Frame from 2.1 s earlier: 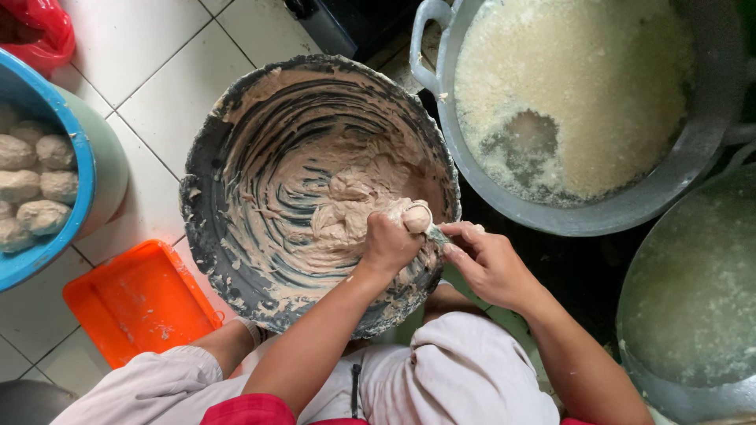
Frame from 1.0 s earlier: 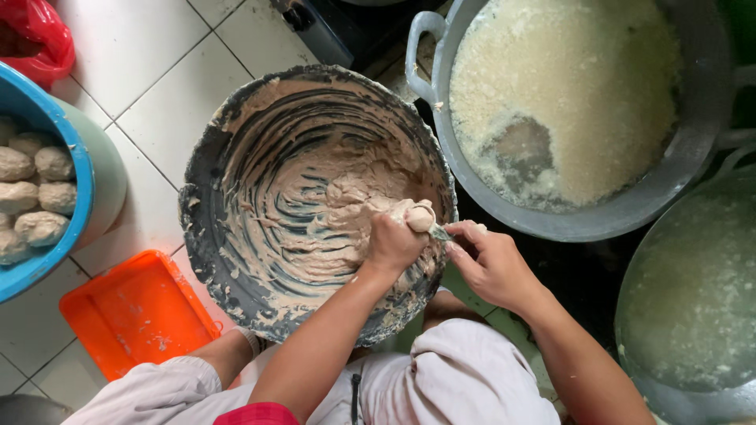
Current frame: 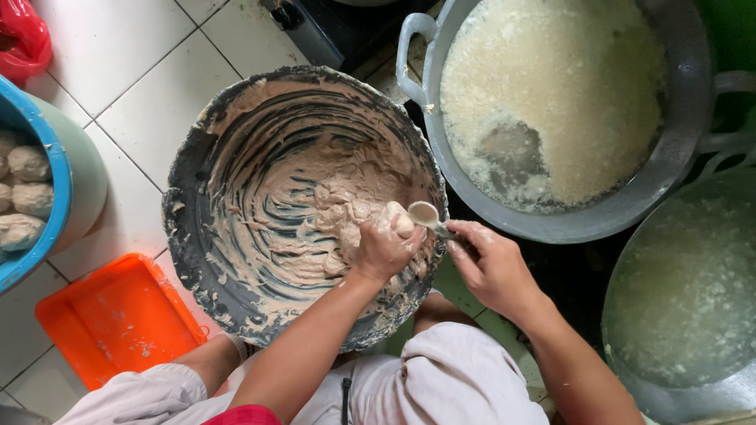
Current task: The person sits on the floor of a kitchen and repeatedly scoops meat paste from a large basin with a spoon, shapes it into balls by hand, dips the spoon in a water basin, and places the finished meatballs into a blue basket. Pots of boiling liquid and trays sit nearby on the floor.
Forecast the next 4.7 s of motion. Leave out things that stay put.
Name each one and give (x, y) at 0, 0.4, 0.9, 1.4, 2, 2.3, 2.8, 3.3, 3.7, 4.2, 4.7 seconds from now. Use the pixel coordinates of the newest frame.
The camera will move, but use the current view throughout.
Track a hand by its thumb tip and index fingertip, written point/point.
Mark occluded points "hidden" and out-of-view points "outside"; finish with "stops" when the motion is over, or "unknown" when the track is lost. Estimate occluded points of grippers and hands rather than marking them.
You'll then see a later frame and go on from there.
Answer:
small metal spoon: (437, 226) (472, 191) (430, 221) (501, 168) (476, 195) (463, 209) (440, 233) (495, 181) (501, 190) (443, 228) (540, 156)
left hand: (422, 227)/(411, 224) (416, 216)/(400, 217) (413, 212)/(401, 211) (261, 192)/(255, 191) (356, 237)/(357, 222) (378, 236)/(383, 224) (424, 232)/(412, 229) (405, 235)/(372, 240) (420, 225)/(410, 234) (399, 226)/(384, 228) (397, 221)/(390, 216)
right hand: (453, 248)/(451, 227) (479, 212)/(479, 192) (447, 242)/(441, 216) (502, 186)/(507, 160) (345, 402)/(281, 378) (379, 387)/(335, 379) (460, 258)/(451, 233) (500, 204)/(501, 181) (502, 211)/(503, 194) (457, 240)/(448, 227) (536, 175)/(548, 158)

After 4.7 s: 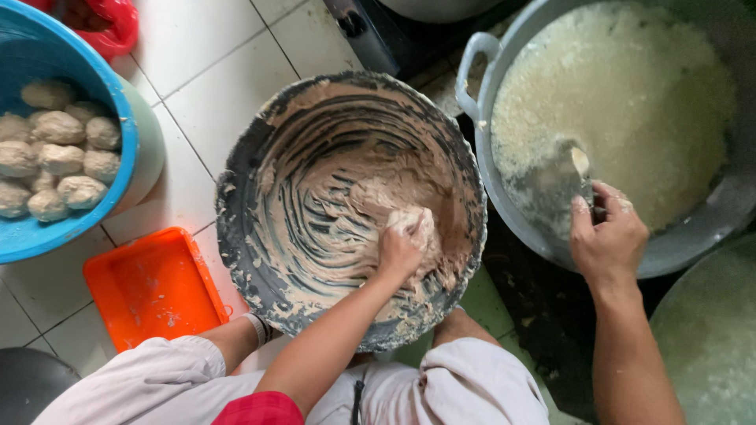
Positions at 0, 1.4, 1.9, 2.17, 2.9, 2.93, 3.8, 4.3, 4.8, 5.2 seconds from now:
small metal spoon: (585, 181) (552, 205) (458, 251) (474, 237) (465, 239) (465, 240) (520, 203) (493, 224) (479, 231) (499, 219)
left hand: (426, 226)/(420, 221) (428, 242)/(416, 244) (449, 241)/(443, 234) (427, 219)/(407, 207) (464, 220)/(451, 220) (463, 225)/(450, 221) (457, 214)/(443, 224) (429, 206)/(416, 237) (460, 223)/(447, 223) (420, 206)/(395, 183)
right hand: (578, 200)/(593, 184) (551, 226)/(563, 209) (472, 271)/(467, 246) (487, 253)/(480, 236) (480, 256)/(478, 237) (478, 256)/(475, 238) (525, 223)/(527, 215) (501, 242)/(500, 224) (491, 254)/(493, 231) (503, 240)/(505, 217)

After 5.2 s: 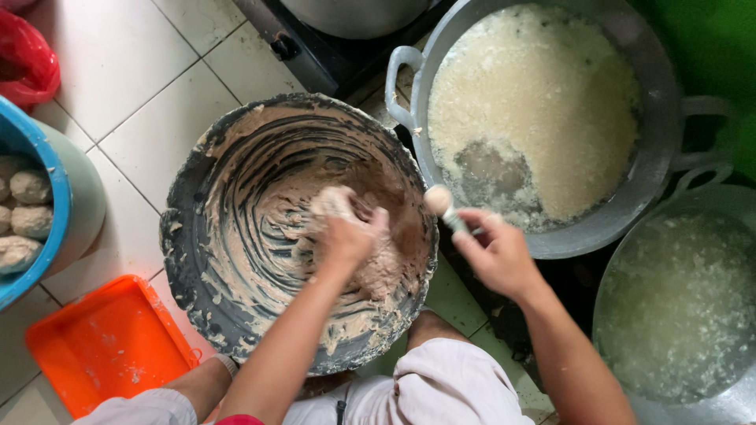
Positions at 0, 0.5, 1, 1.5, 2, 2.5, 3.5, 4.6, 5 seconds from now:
small metal spoon: (451, 218) (489, 196) (422, 244) (510, 184) (427, 235) (508, 188) (433, 226) (448, 212) (432, 232)
left hand: (377, 216)/(350, 197) (388, 213)/(387, 218) (415, 234)/(404, 227) (387, 204)/(378, 207) (422, 222)/(411, 217) (278, 153)/(266, 171) (417, 221)/(403, 219) (416, 215)/(401, 218) (412, 218)/(399, 213)
right hand: (458, 238)/(457, 215) (494, 215)/(501, 197) (433, 262)/(424, 240) (511, 201)/(517, 169) (438, 258)/(430, 225) (502, 210)/(517, 176) (447, 247)/(445, 223) (463, 235)/(462, 215) (444, 249)/(432, 233)

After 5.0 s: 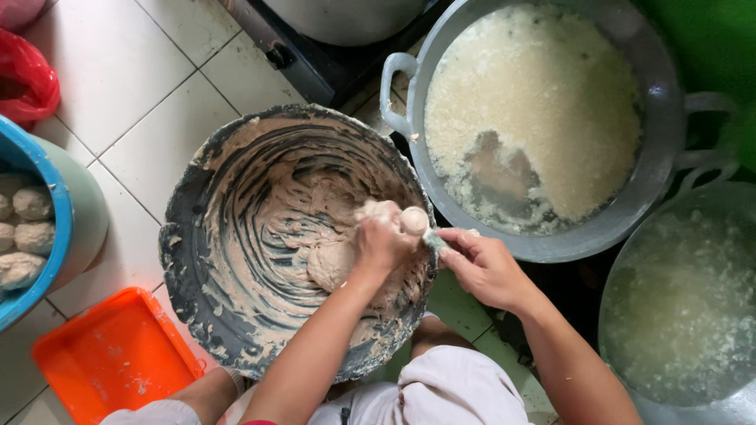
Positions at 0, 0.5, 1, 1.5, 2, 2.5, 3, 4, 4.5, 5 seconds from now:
small metal spoon: (431, 237) (445, 225) (442, 216) (498, 173) (426, 240) (488, 192) (429, 226) (432, 240) (485, 204) (435, 245)
left hand: (412, 223)/(398, 218) (411, 222)/(394, 228) (379, 218)/(351, 208) (409, 228)/(393, 236) (416, 229)/(409, 223) (411, 222)/(397, 231) (399, 213)/(385, 197) (418, 225)/(409, 228) (414, 225)/(399, 230) (418, 227)/(411, 223)
right hand: (444, 255)/(432, 238) (460, 247)/(454, 223) (454, 237)/(449, 215) (503, 188)/(509, 171) (441, 256)/(437, 236) (492, 209)/(495, 189) (442, 242)/(433, 225) (446, 260)/(440, 232) (498, 221)/(498, 200) (449, 261)/(436, 241)

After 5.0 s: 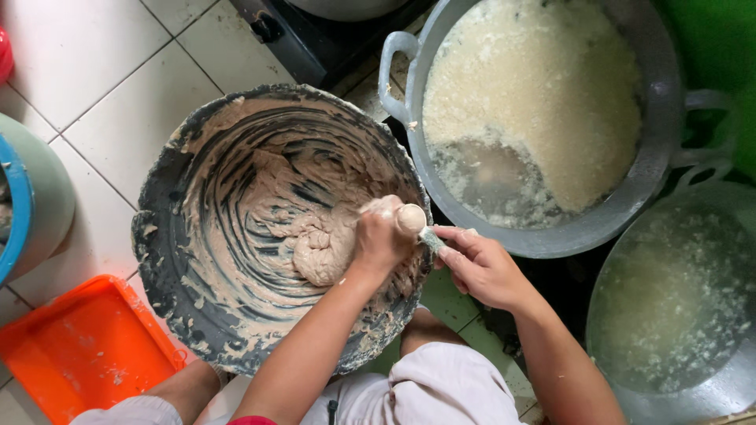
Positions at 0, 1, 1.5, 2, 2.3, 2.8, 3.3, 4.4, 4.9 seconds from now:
small metal spoon: (428, 236) (452, 209) (517, 186) (426, 232) (440, 221) (470, 195) (454, 204) (411, 248) (479, 172)
left hand: (411, 216)/(404, 212) (327, 198)/(322, 181) (376, 164)/(365, 159) (417, 215)/(401, 223) (394, 213)/(386, 203) (412, 210)/(398, 215) (364, 200)/(353, 199) (399, 235)/(390, 230) (356, 259)/(345, 262)
right hand: (442, 253)/(429, 231) (460, 236)/(458, 201) (517, 208)/(528, 184) (443, 254)/(437, 227) (452, 241)/(443, 218) (478, 213)/(479, 198) (461, 224)/(457, 202) (424, 265)/(417, 242) (487, 192)/(487, 167)

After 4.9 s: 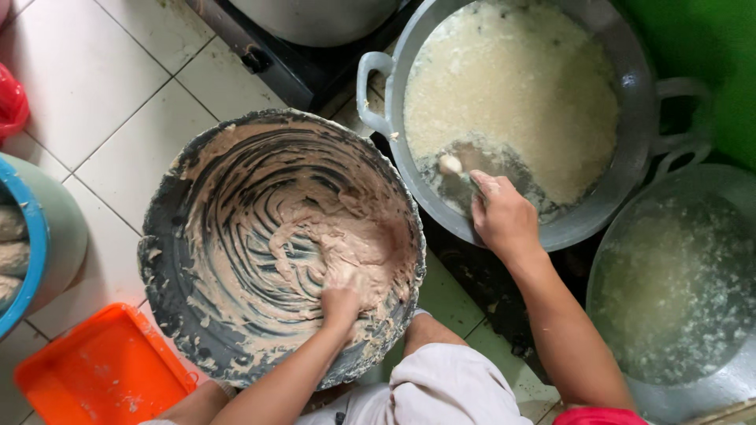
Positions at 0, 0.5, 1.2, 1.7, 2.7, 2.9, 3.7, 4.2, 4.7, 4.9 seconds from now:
small metal spoon: (467, 178) (465, 205) (481, 198) (454, 232) (421, 260) (411, 263) (478, 185) (410, 260) (504, 186) (478, 202)
left hand: (358, 273)/(349, 277) (411, 235)/(397, 248) (367, 290)/(346, 305) (401, 255)/(394, 261) (385, 244)/(375, 247) (395, 258)/(382, 254) (384, 241)/(376, 251) (394, 257)/(384, 255) (297, 216)/(291, 214) (366, 226)/(359, 231)
right hand: (476, 197)/(473, 173) (473, 223)/(475, 214) (486, 218)/(491, 193) (466, 244)/(462, 232) (442, 278)/(434, 255) (428, 278)/(417, 255) (483, 204)/(487, 186) (423, 271)/(413, 262) (505, 204)/(512, 184) (480, 223)/(485, 202)

